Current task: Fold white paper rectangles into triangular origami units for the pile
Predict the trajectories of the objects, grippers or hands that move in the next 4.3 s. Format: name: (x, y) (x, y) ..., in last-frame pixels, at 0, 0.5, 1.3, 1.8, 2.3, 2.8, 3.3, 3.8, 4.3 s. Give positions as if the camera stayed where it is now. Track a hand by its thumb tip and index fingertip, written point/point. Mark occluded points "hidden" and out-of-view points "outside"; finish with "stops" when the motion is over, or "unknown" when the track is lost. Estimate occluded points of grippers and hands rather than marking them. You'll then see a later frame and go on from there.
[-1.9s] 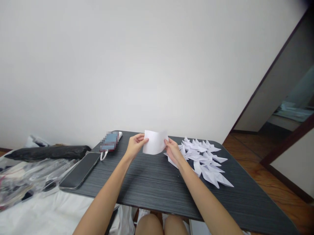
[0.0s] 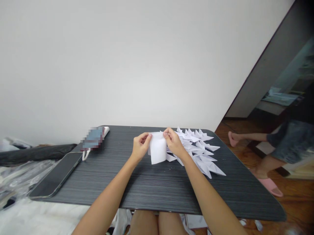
white paper sheet: (158, 148) (160, 147) (160, 147) (157, 146) (148, 143) (150, 142) (157, 139) (157, 136) (155, 144)
left hand: (152, 136)/(154, 136) (154, 137)/(155, 133) (154, 137)/(155, 135) (150, 135)/(151, 135) (142, 131)/(143, 132) (141, 131)/(142, 131) (150, 137)/(152, 137) (150, 137)/(151, 136) (153, 140)/(156, 134)
right hand: (163, 134)/(164, 137) (162, 135)/(162, 137) (162, 135)/(164, 136) (163, 135)/(161, 138) (152, 147)/(154, 150) (160, 140)/(159, 145) (163, 136)/(160, 137) (165, 135)/(163, 126) (159, 141)/(157, 137)

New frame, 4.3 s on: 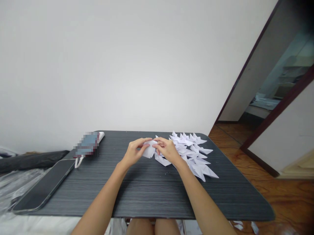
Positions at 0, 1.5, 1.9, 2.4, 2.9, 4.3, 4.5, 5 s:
left hand: (148, 145)/(151, 139) (149, 144)/(150, 142) (149, 144)/(149, 144) (147, 140)/(147, 147) (152, 146)/(151, 148) (150, 143)/(151, 145) (150, 143)/(152, 146) (147, 143)/(150, 147)
right hand: (154, 145)/(152, 142) (154, 145)/(153, 149) (154, 145)/(152, 149) (155, 145)/(154, 149) (157, 143)/(154, 145) (154, 143)/(151, 139) (152, 145)/(150, 141) (155, 146)/(148, 143)

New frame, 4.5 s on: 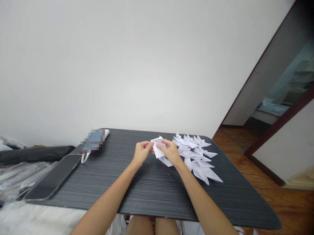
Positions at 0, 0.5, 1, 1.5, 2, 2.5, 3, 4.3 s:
white paper sheet: (158, 148) (158, 146) (158, 146) (158, 147) (158, 148) (157, 140) (160, 143) (162, 144)
right hand: (157, 145)/(155, 141) (160, 147)/(153, 143) (160, 148)/(152, 146) (158, 146)/(159, 133) (159, 147)/(157, 146) (160, 145)/(158, 143) (162, 144)/(160, 145) (161, 147)/(163, 134)

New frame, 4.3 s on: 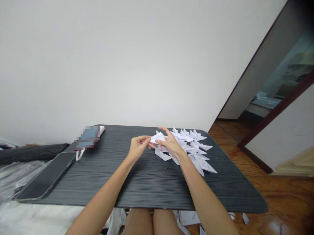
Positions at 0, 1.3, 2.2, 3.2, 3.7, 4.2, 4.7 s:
white paper sheet: (158, 138) (152, 138) (148, 140) (142, 163) stops
left hand: (152, 139)/(153, 139) (150, 138)/(151, 137) (143, 133)/(146, 129) (141, 167)/(145, 159) (140, 165)/(144, 162) (136, 163)/(136, 166) (134, 159)/(135, 159)
right hand: (156, 142)/(158, 128) (154, 140)/(149, 137) (149, 145)/(144, 141) (144, 164)/(141, 161) (143, 164)/(142, 162) (145, 162)/(142, 164) (147, 161)/(142, 159)

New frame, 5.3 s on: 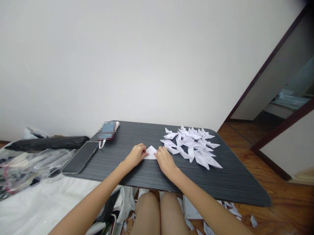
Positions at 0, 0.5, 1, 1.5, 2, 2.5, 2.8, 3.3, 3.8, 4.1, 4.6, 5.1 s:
white paper sheet: (151, 153) (152, 154) (153, 157) (152, 155) (153, 155) (152, 154) (150, 150) (160, 126) (163, 131) (164, 135) (164, 131) (165, 128)
left hand: (147, 153)/(146, 154) (147, 154)/(147, 151) (148, 159)/(149, 162) (147, 155)/(146, 155) (149, 159)/(151, 160) (145, 158)/(146, 160) (144, 151)/(143, 148) (153, 125)/(155, 128) (156, 130)/(156, 132) (158, 131)/(159, 133) (158, 131)/(159, 131) (157, 130)/(157, 130)
right hand: (155, 154)/(155, 155) (155, 154)/(156, 152) (159, 159)/(157, 162) (158, 156)/(159, 155) (161, 159)/(156, 159) (155, 158)/(156, 151) (156, 153)/(156, 151) (166, 131)/(165, 130) (173, 132)/(170, 125) (172, 135)/(169, 133) (174, 131)/(172, 130) (172, 130)/(171, 132)

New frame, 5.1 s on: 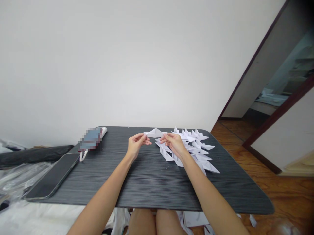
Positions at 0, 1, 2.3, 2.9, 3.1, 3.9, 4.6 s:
white paper sheet: (156, 133) (154, 136) (156, 142) (154, 146) (154, 146) (156, 143) (155, 141)
left hand: (147, 136)/(148, 136) (148, 137)/(149, 137) (150, 143)/(151, 140) (151, 143)/(154, 142) (154, 146)/(157, 143) (155, 144)/(157, 140) (151, 140)/(152, 136)
right hand: (164, 134)/(163, 137) (161, 136)/(162, 136) (163, 140)/(162, 143) (161, 141)/(159, 144) (158, 141)/(156, 135) (158, 143)/(155, 137) (159, 140)/(156, 134)

